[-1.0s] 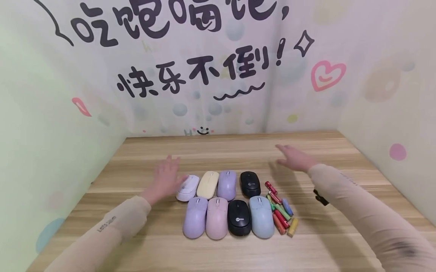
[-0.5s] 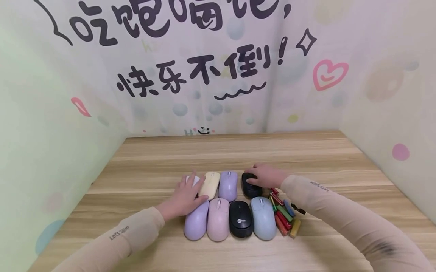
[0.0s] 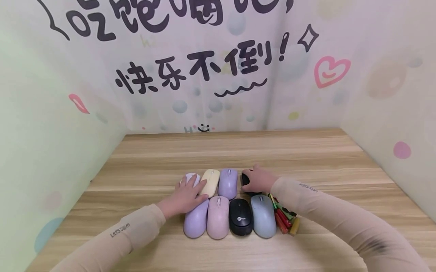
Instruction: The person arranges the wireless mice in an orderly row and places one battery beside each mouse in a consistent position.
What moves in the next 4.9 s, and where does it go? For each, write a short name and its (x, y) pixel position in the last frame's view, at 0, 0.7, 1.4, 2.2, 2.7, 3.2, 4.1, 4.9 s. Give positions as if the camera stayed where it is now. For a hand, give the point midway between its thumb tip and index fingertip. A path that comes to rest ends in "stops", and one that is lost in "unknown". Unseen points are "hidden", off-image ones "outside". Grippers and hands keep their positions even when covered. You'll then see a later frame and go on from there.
small black mouse: (250, 183) (251, 167) (292, 144) stops
purple mouse: (228, 184) (228, 184) (228, 184) (228, 184) (228, 184) (228, 184) (233, 182) (265, 147)
right hand: (241, 181) (244, 162) (285, 142) (287, 143) (261, 140) (242, 176) (224, 177) (256, 143)

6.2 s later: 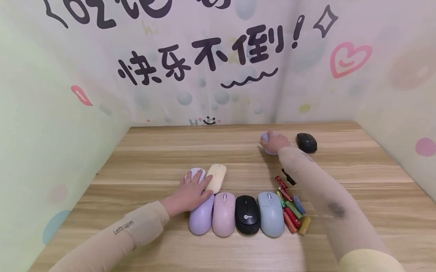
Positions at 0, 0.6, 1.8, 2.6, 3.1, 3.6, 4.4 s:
cream mouse: (216, 178) (217, 177) (218, 152) (227, 147) (225, 146) stops
left hand: (211, 183) (214, 179) (220, 149) (227, 142) (225, 139) unknown
right hand: (264, 136) (291, 145) (300, 139) stops

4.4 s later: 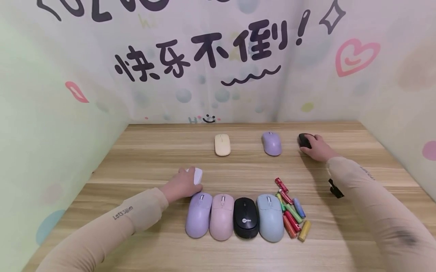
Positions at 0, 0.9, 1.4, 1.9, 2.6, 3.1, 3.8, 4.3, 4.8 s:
white mouse: (193, 180) (190, 147) (186, 143) stops
light blue mouse: (270, 218) (270, 218) (270, 218) (270, 218) (270, 218) (271, 216) (266, 203) (262, 194) (262, 193)
left hand: (196, 177) (192, 146) (188, 142) (189, 140) (207, 185) (214, 206) stops
right hand: (303, 141) (304, 141) (304, 140) (304, 140) (284, 152) (261, 209) (257, 195) (251, 187) (251, 185)

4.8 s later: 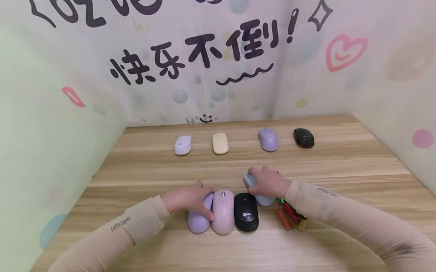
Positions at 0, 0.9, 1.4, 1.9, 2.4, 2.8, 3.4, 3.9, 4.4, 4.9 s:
light blue mouse: (260, 188) (323, 164) stops
black mouse with white logo: (246, 212) (246, 212) (246, 212) (246, 212) (246, 212) (246, 212) (249, 206) (254, 185) (269, 172) (279, 167)
right hand: (249, 181) (311, 154) (307, 156) (304, 149) (245, 192) (236, 205) (237, 204) (244, 180) (258, 166) (269, 163)

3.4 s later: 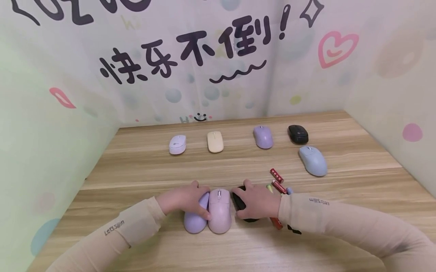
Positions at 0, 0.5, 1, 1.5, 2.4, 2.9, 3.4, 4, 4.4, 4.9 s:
black mouse with white logo: (245, 204) (250, 182) (264, 169) (274, 164) stops
purple mouse: (196, 212) (196, 212) (196, 212) (196, 212) (197, 212) (196, 212) (191, 210) (180, 188) (172, 175) (172, 171)
right hand: (233, 202) (239, 179) (253, 164) (264, 160) (265, 160) (268, 145) (290, 149) (301, 154) stops

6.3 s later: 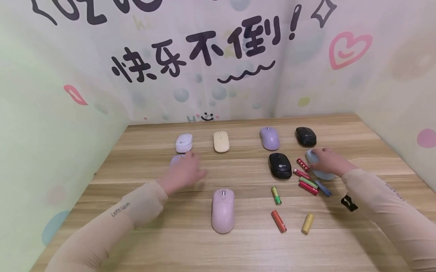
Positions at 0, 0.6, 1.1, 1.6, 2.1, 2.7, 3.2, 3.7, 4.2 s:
pink mouse: (223, 211) (224, 211) (226, 211) (222, 174) (224, 171) stops
red battery with white markings: (302, 165) (302, 165) (302, 165) (302, 165) (302, 165) (302, 165) (302, 165) (297, 161) (302, 144)
left hand: (203, 165) (235, 204) (237, 204) (233, 166) (234, 163) (234, 162) (231, 162) stops
right hand: (309, 158) (310, 158) (309, 158) (310, 158) (310, 158) (309, 158) (300, 158) (294, 164) (298, 146)

